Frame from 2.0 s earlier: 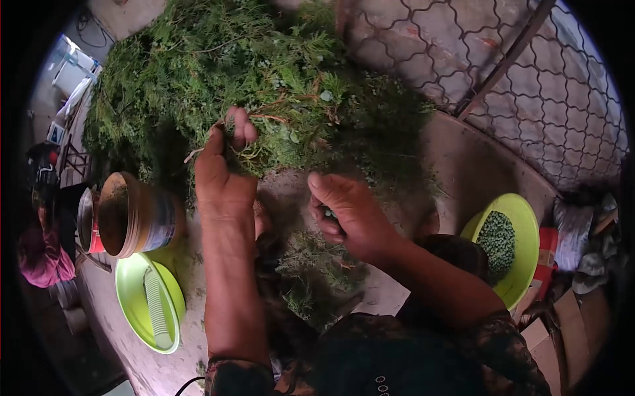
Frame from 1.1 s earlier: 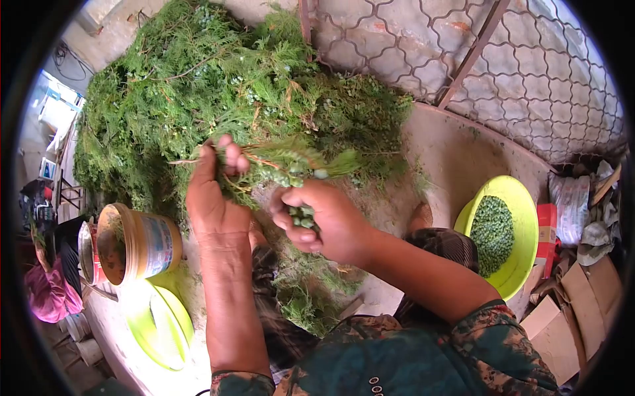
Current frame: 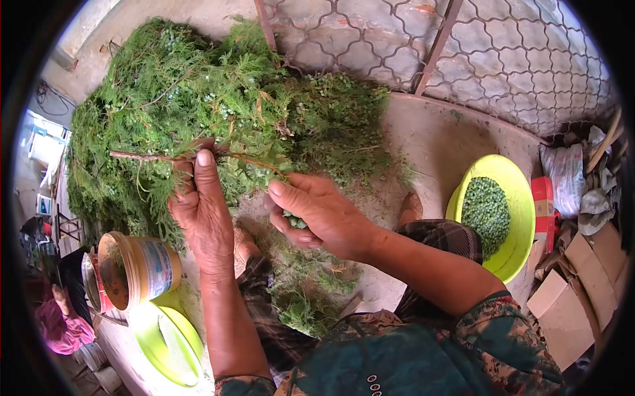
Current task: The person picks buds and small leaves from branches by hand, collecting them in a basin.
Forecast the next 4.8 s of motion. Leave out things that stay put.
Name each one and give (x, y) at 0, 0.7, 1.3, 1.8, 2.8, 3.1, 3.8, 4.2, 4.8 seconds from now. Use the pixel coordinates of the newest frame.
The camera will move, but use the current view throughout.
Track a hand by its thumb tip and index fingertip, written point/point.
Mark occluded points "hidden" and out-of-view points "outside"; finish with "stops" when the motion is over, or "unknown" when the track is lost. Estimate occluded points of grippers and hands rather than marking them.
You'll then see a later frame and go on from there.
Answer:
small cypress sprig: (216, 155) (220, 189) (279, 199) (284, 204) (301, 200) (301, 198) (285, 179) (301, 174) (273, 199)
handful of green cones: (295, 219) (508, 124) hidden hidden hidden hidden hidden hidden hidden
handful of green cones: hidden hidden hidden hidden hidden hidden (376, 181) (347, 175) (352, 190)
left hand: (203, 153)/(213, 144) (207, 157)/(215, 151) (275, 150)/(278, 150) (288, 169)/(288, 169) (295, 189)/(293, 169) (306, 189)/(302, 160) (285, 179)/(273, 143) (301, 180)/(294, 158) (297, 190)/(290, 186)
right hand: (278, 184)/(277, 209) (513, 104)/(507, 114) (363, 212)/(364, 188) (313, 193)/(312, 194) (324, 200)/(324, 187) (320, 193)/(324, 184) (359, 159)/(353, 169) (327, 180)/(328, 168) (351, 155)/(331, 179)

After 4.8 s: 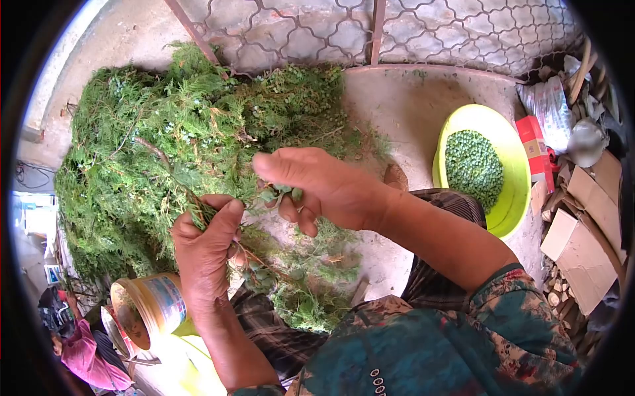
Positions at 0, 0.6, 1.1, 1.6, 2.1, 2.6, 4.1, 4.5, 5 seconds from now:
small cypress sprig: (216, 220) (226, 213) (226, 179) (180, 229) (205, 210) (205, 207) (250, 194) (255, 176) (254, 179)
handful of green cones: (283, 192) (271, 175) (296, 155) (322, 135) hidden hidden hidden hidden hidden
left hand: (235, 205)/(231, 202) (249, 203)/(249, 203) (245, 213)/(249, 206) (158, 202)/(162, 204) (185, 184)/(193, 185) (177, 183)/(184, 182) (254, 198)/(253, 173) (253, 192)/(262, 182) (251, 193)/(257, 185)
right hand: (265, 158)/(264, 185) (259, 189)/(261, 193) (268, 166)/(270, 168) (312, 97)/(302, 124) (451, 135)/(447, 125) (263, 201)/(270, 195) (262, 179)/(256, 193) (267, 169)/(267, 179) (270, 164)/(273, 175)

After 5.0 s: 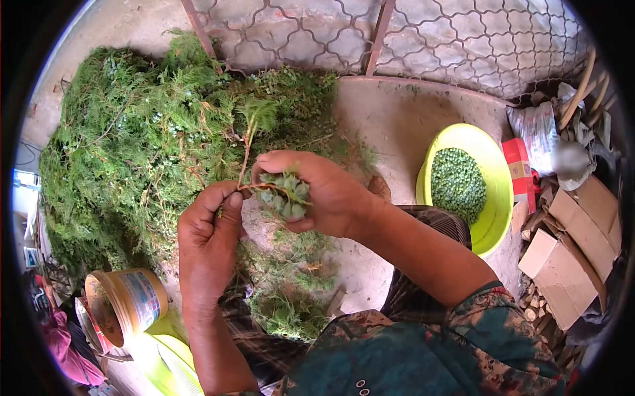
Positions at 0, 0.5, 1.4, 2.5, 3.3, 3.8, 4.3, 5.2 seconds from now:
small cypress sprig: (246, 182) (256, 184) (239, 173) (184, 187) (186, 192) (226, 205) (187, 196) (291, 285)
handful of green cones: hidden hidden hidden (345, 198) (325, 207) (290, 217) (341, 144) hidden
left hand: (241, 196)/(248, 188) (242, 207)/(248, 202) (242, 187)/(250, 201) (185, 191)/(191, 195) (184, 196)/(189, 198) (226, 208)/(227, 214) (182, 198)/(187, 202) (291, 306)/(289, 304)
right hand: (265, 168)/(266, 179) (289, 127)/(293, 135) (258, 174)/(270, 190) (315, 190)/(316, 212) (299, 195)/(303, 227) (269, 191)/(271, 214) (337, 124)/(334, 130) (467, 194)/(464, 176)

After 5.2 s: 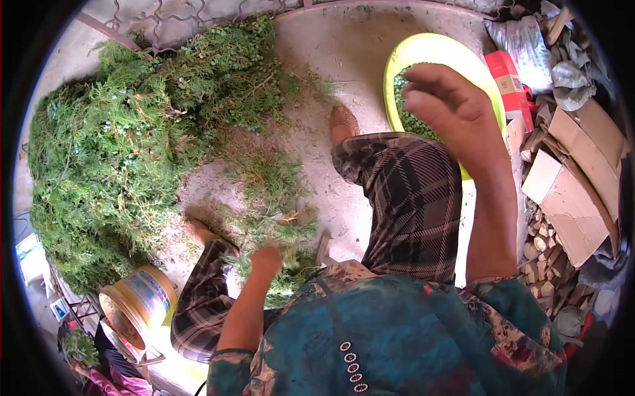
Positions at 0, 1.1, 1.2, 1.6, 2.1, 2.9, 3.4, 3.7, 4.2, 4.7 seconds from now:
bushy cypress branch with cones: hidden (229, 87) (206, 92) (113, 100) (97, 154) (125, 187) (124, 182) (167, 152) (162, 200) (143, 200)
handful of green cones: hidden hidden hidden hidden hidden outside (150, 101) (156, 129) (150, 131) (144, 134)
left hand: (274, 265)/(273, 263) (220, 108)/(216, 98) (189, 110)/(184, 101) (81, 139)/(83, 126) (62, 202)/(70, 179) (72, 216)/(74, 197) (84, 196)/(88, 173) (96, 197)/(76, 172) (144, 182)/(151, 176) (111, 190)/(116, 184)
right hand: (414, 103)/(408, 80) (323, 191)/(312, 178) (323, 195)/(313, 182) (243, 178)/(243, 164) (122, 121)/(129, 97) (180, 3)/(167, 17) (134, 122)/(152, 104) (145, 147)/(163, 130) (144, 162)/(157, 148) (119, 102)/(143, 124)

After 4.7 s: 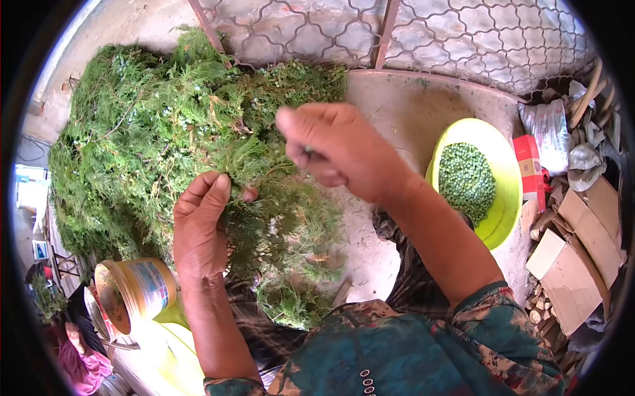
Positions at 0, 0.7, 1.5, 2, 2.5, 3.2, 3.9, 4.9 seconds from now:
bushy cypress branch with cones: (260, 203) (262, 208) (266, 212) (270, 211) (252, 209) (254, 212) (249, 218) (225, 219)
left hand: (226, 180)/(232, 177) (231, 184)/(237, 178) (237, 184)/(245, 180) (238, 183)/(245, 178) (197, 182)/(202, 180) (226, 177)/(233, 181) (218, 174)/(224, 179) (167, 188)/(173, 191)
right hand: (296, 112)/(307, 142) (267, 172)/(263, 162) (257, 185)/(258, 172) (278, 160)/(278, 156) (270, 150)/(274, 174) (250, 167)/(248, 162) (247, 151)/(255, 164) (220, 203)/(229, 187)

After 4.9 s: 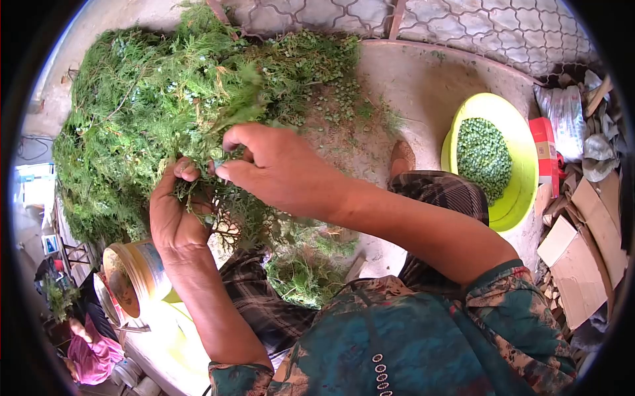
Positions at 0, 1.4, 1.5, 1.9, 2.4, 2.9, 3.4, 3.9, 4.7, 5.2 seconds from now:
bushy cypress branch with cones: (233, 188) (241, 181) (237, 182) (225, 162) (208, 166) (244, 168) (212, 162) (241, 154) (216, 146) (218, 143)
handful of green cones: hidden (313, 65) (303, 76) hidden hidden hidden hidden hidden hidden hidden
left hand: (170, 159)/(176, 161) (182, 155)/(187, 161) (175, 157)/(179, 167) (183, 158)/(184, 162) (148, 172)/(147, 180) (247, 146)/(240, 124) (168, 140)/(175, 145) (154, 147)/(158, 165) (142, 159)/(154, 158) (147, 162)/(156, 170)
right hand: (227, 169)/(236, 152) (285, 53)/(287, 68) (287, 60)/(283, 87) (221, 216)/(231, 205) (240, 172)/(257, 186) (250, 152)/(264, 156) (401, 54)/(376, 58) (447, 128)/(446, 117) (255, 152)/(254, 161) (255, 196)/(253, 190)

